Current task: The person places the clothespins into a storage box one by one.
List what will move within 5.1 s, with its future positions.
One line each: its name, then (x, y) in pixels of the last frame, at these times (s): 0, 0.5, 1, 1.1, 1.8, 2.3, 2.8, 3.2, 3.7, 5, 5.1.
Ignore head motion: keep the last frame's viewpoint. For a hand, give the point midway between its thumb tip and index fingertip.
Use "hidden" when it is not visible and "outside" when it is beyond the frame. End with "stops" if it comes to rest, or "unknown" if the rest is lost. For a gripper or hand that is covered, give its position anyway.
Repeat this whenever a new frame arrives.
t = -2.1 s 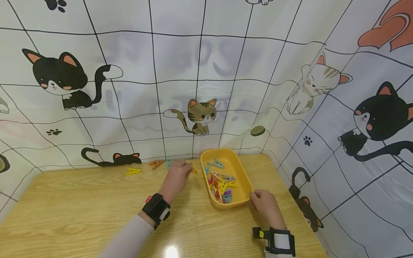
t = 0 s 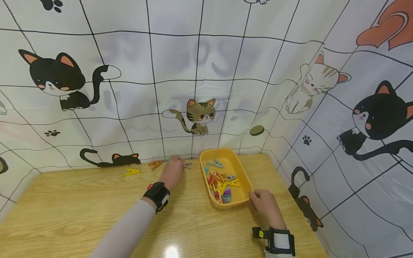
dark red clothespin: hidden hidden hidden hidden (188, 163) (207, 164) (212, 171) (209, 176) stops
left hand: (185, 166) (184, 167) (184, 166) (183, 166) (189, 163) (208, 166) (215, 168) (208, 166) (199, 162) (193, 167) (193, 167)

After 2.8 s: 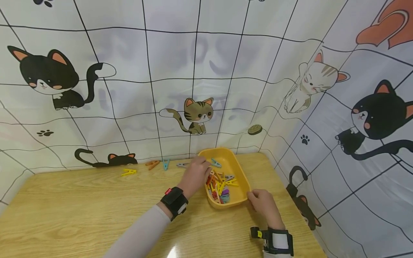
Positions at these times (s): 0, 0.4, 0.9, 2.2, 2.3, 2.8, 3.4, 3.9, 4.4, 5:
gray clothespin: (183, 166) (183, 166) hidden hidden hidden (190, 161) (204, 161) (210, 170) stops
left hand: (213, 168) (206, 166) (196, 162) (191, 167) (191, 167) (190, 163) (206, 161) (211, 165) (198, 163) (179, 159)

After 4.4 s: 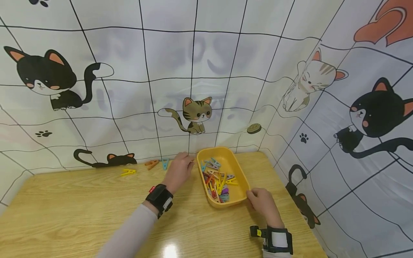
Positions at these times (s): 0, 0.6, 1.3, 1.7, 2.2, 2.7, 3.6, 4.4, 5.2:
light blue clothespin: (165, 165) (165, 165) (165, 165) (165, 165) (165, 165) (167, 163) (192, 164) (213, 176) (219, 175)
left hand: (197, 162) (178, 159) (165, 162) (164, 162) (163, 162) (164, 161) (188, 165) (208, 173) (188, 165)

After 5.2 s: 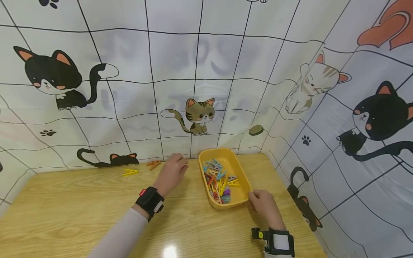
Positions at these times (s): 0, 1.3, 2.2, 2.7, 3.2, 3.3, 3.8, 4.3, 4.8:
orange clothespin: (154, 164) (154, 164) (155, 164) (156, 164) (176, 163) (180, 163) (202, 168) (212, 177) (212, 179)
left hand: (190, 166) (157, 162) (153, 168) (154, 169) (175, 169) (179, 169) (201, 174) (213, 177) (201, 175)

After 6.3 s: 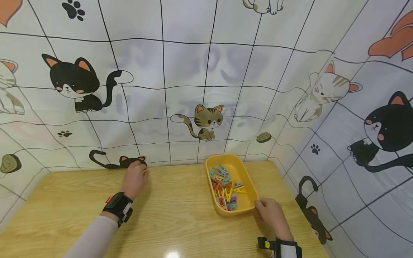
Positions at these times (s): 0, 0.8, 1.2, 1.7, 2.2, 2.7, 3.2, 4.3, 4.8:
yellow clothespin: hidden (141, 174) (141, 175) (141, 174) (153, 171) (171, 167) (194, 170) (220, 187) (220, 187)
left hand: (150, 171) (137, 176) (135, 176) (136, 176) (150, 173) (168, 171) (191, 174) (218, 182) (206, 181)

